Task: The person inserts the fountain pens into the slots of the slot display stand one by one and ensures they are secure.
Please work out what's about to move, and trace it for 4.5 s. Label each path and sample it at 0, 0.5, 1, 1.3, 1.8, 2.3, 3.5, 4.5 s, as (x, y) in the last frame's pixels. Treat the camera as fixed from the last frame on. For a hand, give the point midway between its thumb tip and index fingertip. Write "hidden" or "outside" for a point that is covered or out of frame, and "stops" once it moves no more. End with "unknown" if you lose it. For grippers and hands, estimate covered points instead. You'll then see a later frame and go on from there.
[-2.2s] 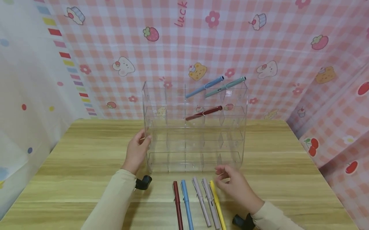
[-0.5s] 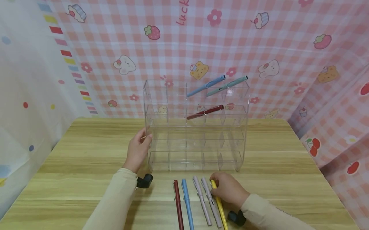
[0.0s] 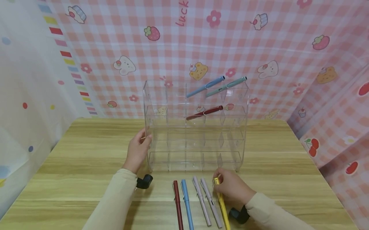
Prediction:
yellow fountain pen: (222, 204) (223, 189) (231, 168) (236, 154) (245, 130) (251, 115) (229, 111) (225, 113)
right hand: (213, 182) (219, 166) (231, 148) (241, 138) (256, 120) (265, 109) (240, 108) (233, 107)

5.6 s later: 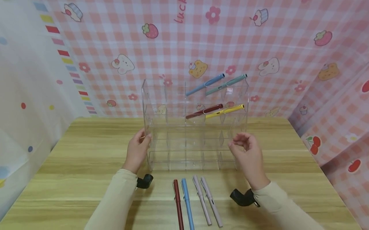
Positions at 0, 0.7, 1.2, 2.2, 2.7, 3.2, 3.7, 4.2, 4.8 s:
pale lilac fountain pen: (212, 202) (212, 202) (212, 202) (212, 202) (215, 198) (214, 178) (217, 156) (218, 140) (216, 131)
right hand: (229, 138) (207, 172) (202, 178) (201, 182) (206, 173) (215, 156) (223, 139) (229, 130) (229, 125)

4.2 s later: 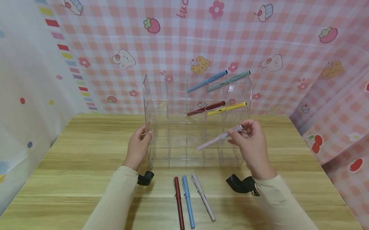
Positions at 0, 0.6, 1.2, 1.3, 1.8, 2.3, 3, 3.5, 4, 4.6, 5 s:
pale lilac fountain pen: (220, 138) (218, 128) (211, 132) (210, 132) (207, 133) stops
right hand: (231, 127) (231, 123) (221, 127) (220, 127) (216, 129) (214, 130) (219, 138) (206, 161) (196, 174) (191, 177) (191, 177)

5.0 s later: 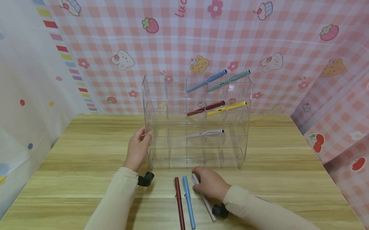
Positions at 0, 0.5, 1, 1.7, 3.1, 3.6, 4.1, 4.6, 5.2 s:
pale lilac fountain pen: (204, 198) (205, 199) (207, 192) (221, 166) (250, 130) (244, 129) (235, 130) (229, 132) (227, 133)
right hand: (191, 177) (192, 179) (199, 168) (225, 146) (260, 125) (253, 125) (245, 127) (238, 128) (234, 130)

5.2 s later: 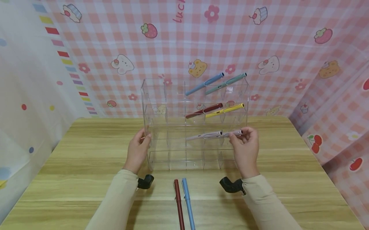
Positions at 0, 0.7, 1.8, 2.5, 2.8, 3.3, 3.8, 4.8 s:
right hand: (232, 131) (233, 132) (200, 168) (185, 178) (182, 179) (182, 180) (183, 181) (186, 177)

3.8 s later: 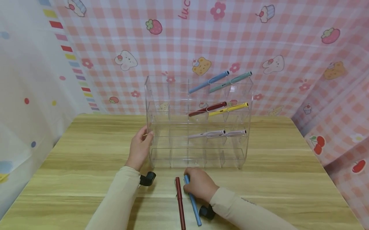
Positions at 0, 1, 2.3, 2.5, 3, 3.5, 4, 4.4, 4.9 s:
light blue fountain pen: (193, 200) (194, 199) (211, 163) (213, 157) (216, 150) (213, 151) (209, 154) (207, 155) (206, 156)
right hand: (185, 179) (187, 175) (220, 146) (224, 143) (228, 142) (224, 146) (218, 150) (216, 151) (215, 153)

